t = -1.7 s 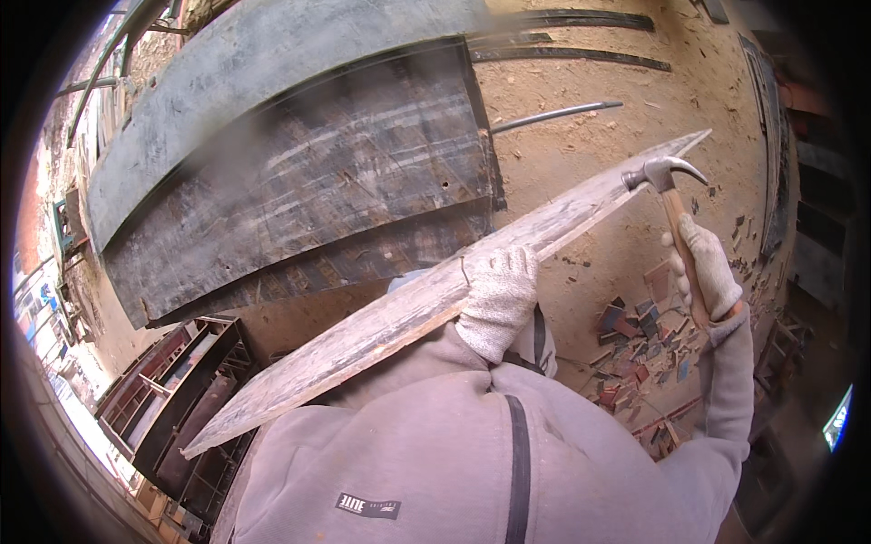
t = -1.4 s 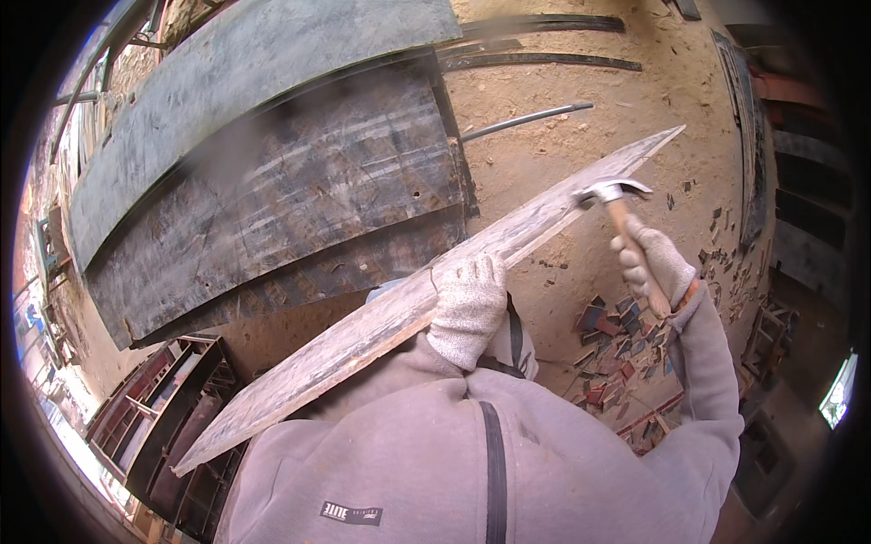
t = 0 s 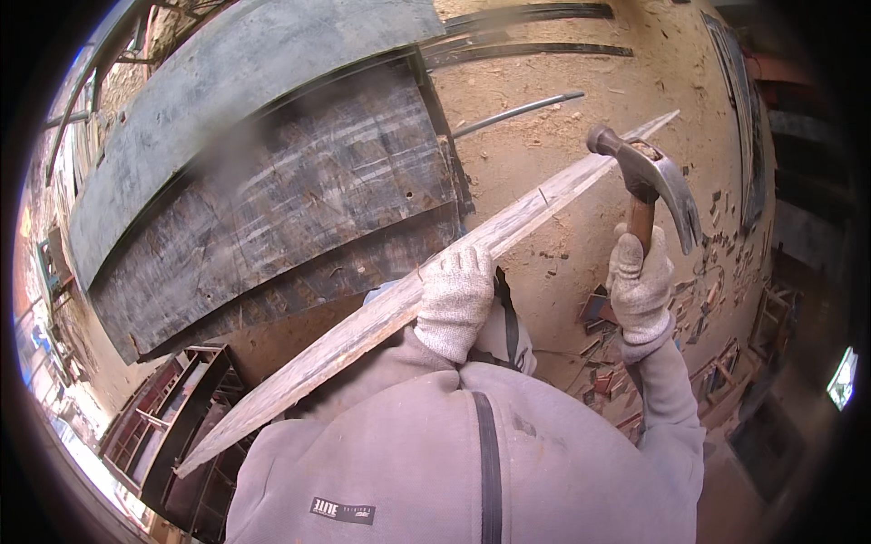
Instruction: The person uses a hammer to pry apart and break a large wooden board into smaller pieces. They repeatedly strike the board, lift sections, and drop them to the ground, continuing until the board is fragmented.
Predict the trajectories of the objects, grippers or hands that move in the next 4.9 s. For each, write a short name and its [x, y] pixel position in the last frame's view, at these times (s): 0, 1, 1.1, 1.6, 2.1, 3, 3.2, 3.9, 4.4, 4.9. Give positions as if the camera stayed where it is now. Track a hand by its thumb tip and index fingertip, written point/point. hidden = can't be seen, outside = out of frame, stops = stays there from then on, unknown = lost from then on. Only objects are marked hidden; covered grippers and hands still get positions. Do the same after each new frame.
claw hammer with wooden handle: [641, 215] [549, 110] [554, 170] [612, 167] [562, 227] [553, 219] [549, 212] [527, 133] [521, 133] [522, 155]
long weathered wooden board: [422, 288] [418, 307] [411, 312] [418, 276] [432, 261] [428, 255] [415, 248] [410, 263] [463, 231] [473, 240]
left hand: [477, 269]/[472, 253] [492, 286]/[485, 259] [493, 285]/[486, 259] [473, 253]/[462, 244] [471, 241]/[460, 241] [458, 239]/[445, 232] [439, 217]/[423, 213] [453, 237]/[453, 218] [466, 213]/[435, 192] [415, 212]/[415, 208]
right hand: [615, 234]/[620, 232] [549, 124]/[590, 143] [550, 158]/[602, 165] [619, 192]/[634, 203] [566, 239]/[585, 254] [561, 235]/[578, 243] [549, 229]/[560, 230] [505, 162]/[510, 159] [502, 146]/[506, 147] [507, 169]/[513, 171]

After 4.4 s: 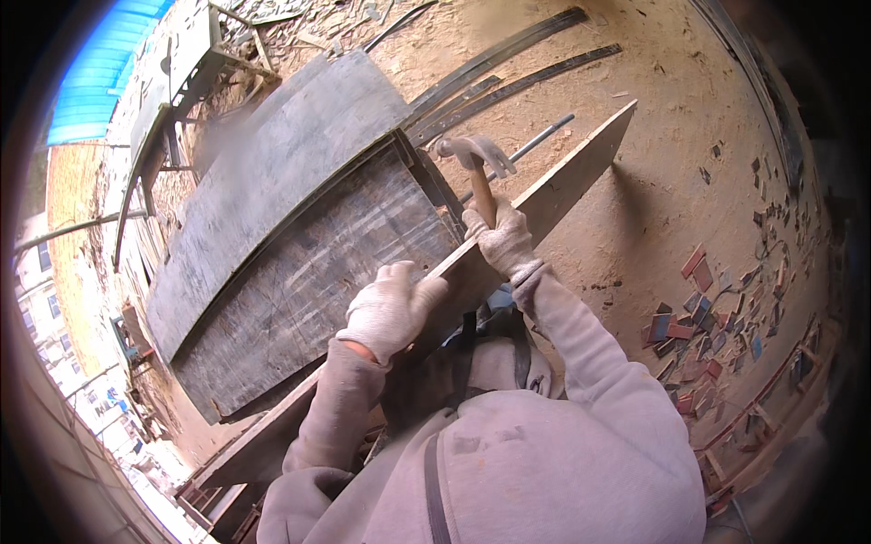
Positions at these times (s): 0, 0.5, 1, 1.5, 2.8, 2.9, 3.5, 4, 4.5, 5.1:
claw hammer with wooden handle: [482, 193] [487, 214] [498, 213] [630, 264] [576, 249] [578, 229] [630, 301] [611, 330] [593, 300] [607, 316]
long weathered wooden board: [442, 299] [461, 302] [463, 307] [478, 295] [533, 274] [537, 275] [535, 276] [543, 278] [545, 273] [544, 265]
left hand: [430, 286]/[409, 272] [407, 289]/[409, 285] [464, 315]/[452, 288] [455, 300]/[443, 288] [540, 278]/[529, 259] [545, 286]/[539, 261] [539, 286]/[534, 264] [538, 291]/[537, 266] [534, 291]/[535, 266] [524, 280]/[527, 256]
right hand: [465, 212]/[475, 210] [473, 233]/[483, 231] [484, 231]/[495, 226] [624, 265]/[616, 275] [569, 226]/[572, 236] [566, 216]/[568, 223] [635, 303]/[621, 304] [607, 311]/[600, 316] [608, 301]/[594, 311] [614, 297]/[599, 304]

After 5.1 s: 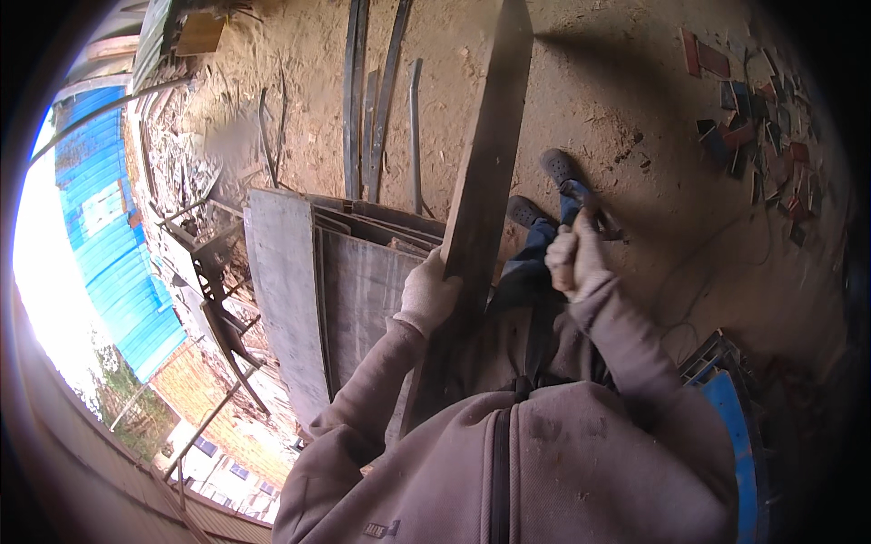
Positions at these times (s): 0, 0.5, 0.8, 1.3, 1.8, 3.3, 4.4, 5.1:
claw hammer with wooden handle: [578, 238] [531, 237] [534, 242] [544, 224] [588, 215] [537, 213] [545, 286] [538, 235]
long weathered wooden board: [470, 245] [471, 249] [479, 248] [486, 251] [484, 262] [516, 331] stops
left hand: [454, 277]/[448, 250] [461, 277]/[458, 248] [471, 276]/[466, 245] [482, 278]/[476, 241] [488, 277]/[476, 236] [575, 304]/[563, 285] [577, 303]/[561, 279] [584, 302]/[555, 257]
right hand: [573, 210]/[557, 233] [540, 220]/[527, 252] [535, 222]/[524, 252] [551, 213]/[539, 239] [585, 213]/[576, 239] [547, 232]/[554, 219] [567, 320]/[564, 277] [548, 263]/[572, 231]

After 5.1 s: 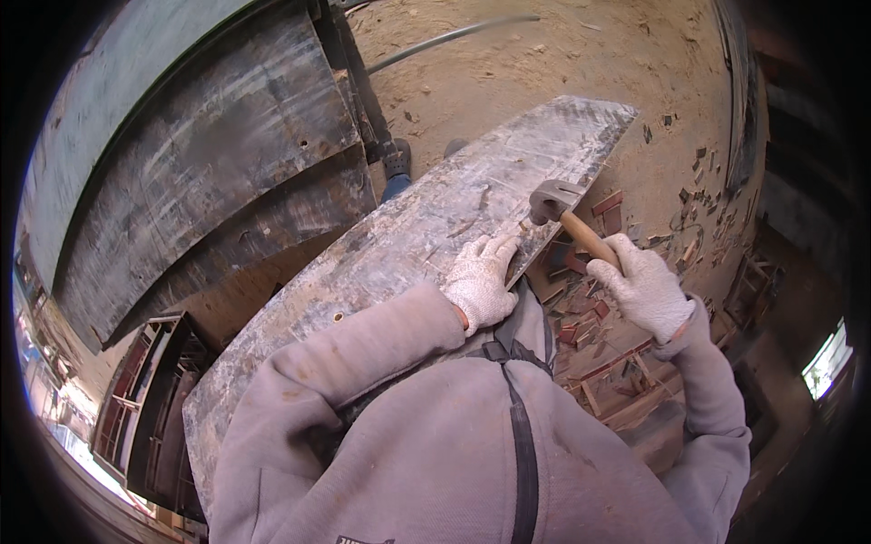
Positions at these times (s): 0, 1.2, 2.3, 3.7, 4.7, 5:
claw hammer with wooden handle: [587, 238] [531, 195] [526, 271] [490, 243] [610, 197] [595, 159]
long weathered wooden board: [408, 265] [394, 286] [474, 224] [474, 225] [514, 191] [514, 187]
left hand: [510, 292]/[507, 240] [511, 294]/[471, 245] [475, 268]/[482, 201] [482, 254]/[507, 225] [465, 265]/[496, 225] [481, 264]/[500, 223]
right hand: [593, 265]/[606, 258] [554, 213]/[581, 208] [540, 294]/[543, 292] [493, 259]/[498, 253] [615, 201]/[600, 195] [603, 169]/[580, 172]

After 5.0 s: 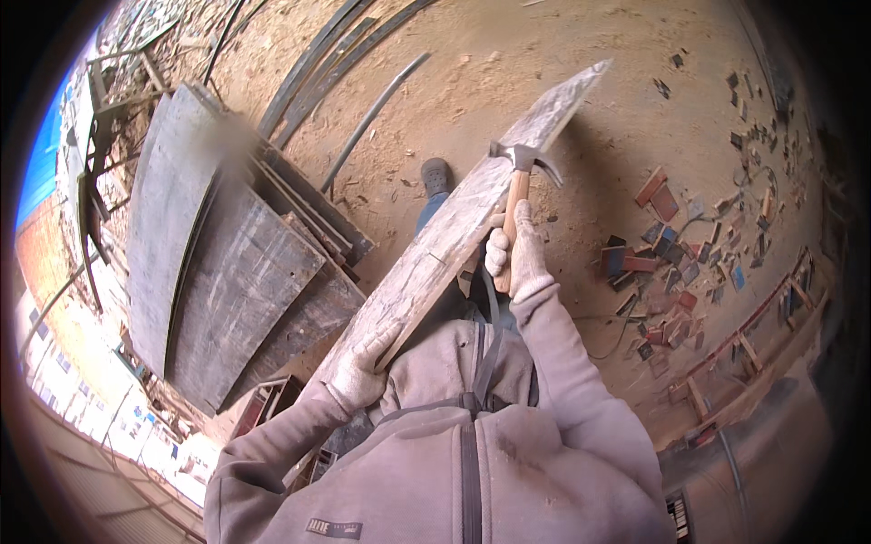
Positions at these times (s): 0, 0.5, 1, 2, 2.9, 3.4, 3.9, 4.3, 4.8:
claw hammer with wooden handle: [517, 199] [516, 216] [550, 254] [557, 209] [551, 176] [515, 149] [540, 134] [521, 165] [570, 139]
long weathered wooden board: [419, 279] [421, 280] [423, 282] [417, 297] [416, 298] [409, 307] [411, 300] [415, 292] [418, 291]
left hand: [397, 358]/[403, 322] [405, 366]/[407, 332] [415, 372]/[413, 338] [429, 384]/[427, 343] [435, 384]/[432, 344] [435, 387]/[442, 344] [427, 387]/[438, 341] stops
right hand: [533, 205]/[503, 222] [522, 231]/[500, 248] [571, 261]/[582, 246] [559, 225]/[573, 213] [559, 182]/[572, 170] [530, 162]/[549, 150] [552, 149]/[576, 147] [532, 163]/[525, 157] [588, 166]/[599, 158]

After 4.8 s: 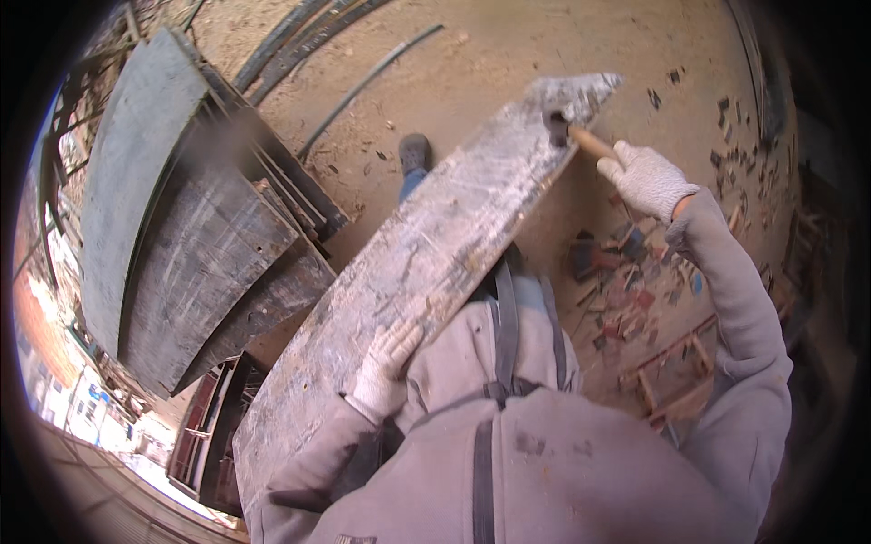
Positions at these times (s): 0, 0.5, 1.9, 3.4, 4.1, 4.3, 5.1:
claw hammer with wooden handle: [589, 143] [538, 190] [520, 187] [541, 202] [525, 195] [593, 226] [435, 233]
long weathered wooden board: [406, 276] [406, 251] [393, 250] [409, 246] [382, 266] [384, 277] [344, 348]
left hand: [411, 376]/[420, 333] [357, 335]/[370, 297] [352, 330]/[359, 292] [361, 339]/[369, 297] [354, 336]/[372, 289] [371, 347]/[382, 299] [421, 322]/[415, 293]
right hand: [605, 174]/[612, 166] [548, 211]/[545, 203] [523, 204]/[537, 202] [541, 223]/[554, 234] [513, 196]/[509, 208] [581, 243]/[577, 255] [533, 293]/[500, 268]

